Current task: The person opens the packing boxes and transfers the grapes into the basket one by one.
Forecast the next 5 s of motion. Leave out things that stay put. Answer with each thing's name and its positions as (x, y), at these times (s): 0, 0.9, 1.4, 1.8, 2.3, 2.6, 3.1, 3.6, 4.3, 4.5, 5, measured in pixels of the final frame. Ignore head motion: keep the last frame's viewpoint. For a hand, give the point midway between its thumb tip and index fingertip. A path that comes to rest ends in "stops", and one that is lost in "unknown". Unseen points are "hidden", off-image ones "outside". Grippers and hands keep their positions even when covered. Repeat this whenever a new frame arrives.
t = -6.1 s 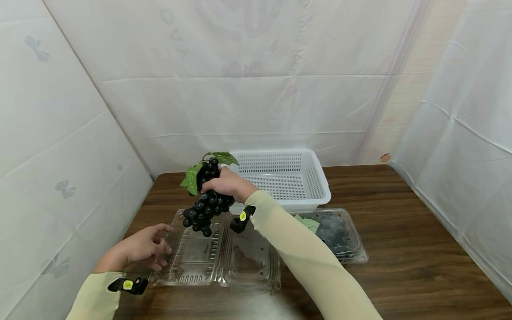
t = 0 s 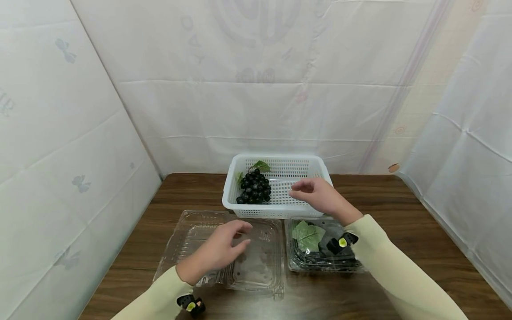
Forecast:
left hand: (245, 236) (272, 248) (279, 252) (283, 251) stops
right hand: (284, 192) (292, 239) (293, 256) (294, 256) (293, 256) (292, 256) (291, 256) (292, 258) (290, 254) (288, 254) (303, 254)

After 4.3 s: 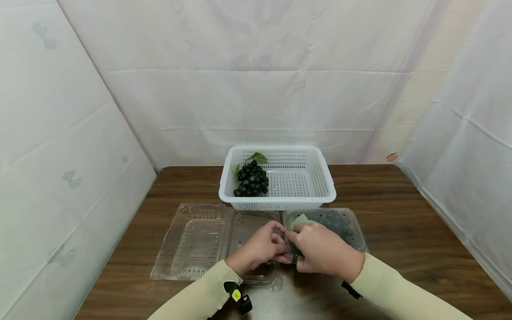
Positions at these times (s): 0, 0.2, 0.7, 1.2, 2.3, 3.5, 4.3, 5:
clear plastic clamshell box: (326, 236) (326, 236) (325, 236) (324, 236) (323, 236) (329, 241) (342, 241) (361, 240)
long dark grape bunch with pale leaf: (324, 236) (324, 236) (324, 236) (324, 236) (324, 236) (324, 236) (338, 249) (358, 252)
left hand: (282, 241) (281, 241) (282, 241) (282, 242) (282, 241) (285, 250) (299, 257) (318, 260)
right hand: (289, 248) (287, 247) (302, 247) (324, 248) (345, 245) (357, 222) (367, 200) (384, 182)

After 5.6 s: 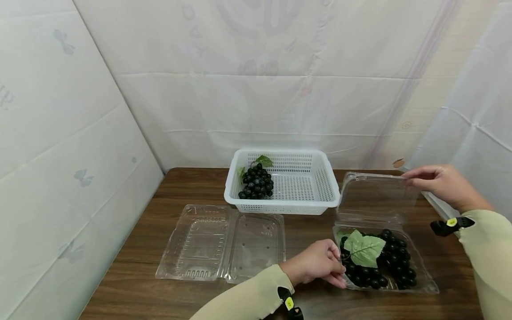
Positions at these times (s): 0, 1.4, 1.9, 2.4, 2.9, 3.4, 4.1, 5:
clear plastic clamshell box: (379, 244) (365, 243) (360, 244) (355, 246) (356, 246) (354, 247) (353, 247) (342, 252)
long dark grape bunch with pale leaf: (378, 260) (356, 251) (349, 252) (346, 252) (346, 252) (346, 252) (346, 252) (335, 254)
left hand: (336, 267) (311, 233) (305, 226) (302, 222) (298, 224) (302, 245) (307, 250) (294, 244)
right hand: (401, 181) (406, 208) (405, 227) (404, 239) (405, 228) (363, 229) (355, 237) (350, 243)

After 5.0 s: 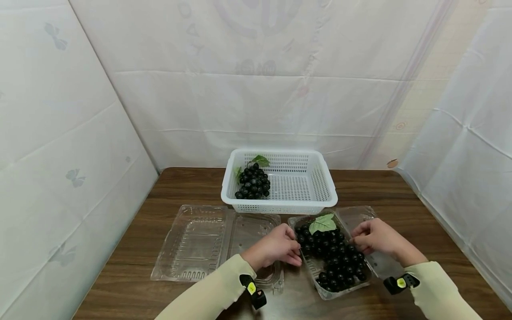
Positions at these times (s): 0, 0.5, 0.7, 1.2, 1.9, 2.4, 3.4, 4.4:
clear plastic clamshell box: (339, 252) (333, 252) (331, 251) (329, 251) stops
long dark grape bunch with pale leaf: (332, 253) (324, 253) (322, 252) stops
left hand: (292, 244) (284, 237) (282, 235) (281, 233) (284, 240) stops
right hand: (346, 242) (340, 244) (339, 245) (340, 246) (328, 232) (318, 232) (311, 229) (309, 233)

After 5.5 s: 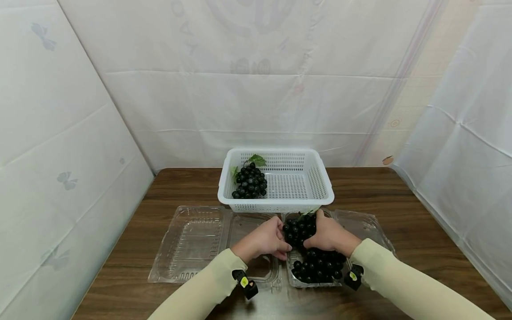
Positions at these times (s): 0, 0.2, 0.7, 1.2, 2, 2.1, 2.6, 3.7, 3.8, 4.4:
long dark grape bunch with pale leaf: (315, 248) (315, 248) (317, 247) (319, 245) (322, 242) (322, 241) (323, 231) (321, 203) (320, 201) (318, 187)
right hand: (306, 228) (307, 227) (308, 225) (310, 222) (312, 216) (312, 215) (312, 206) (311, 180) (310, 178) (310, 165)

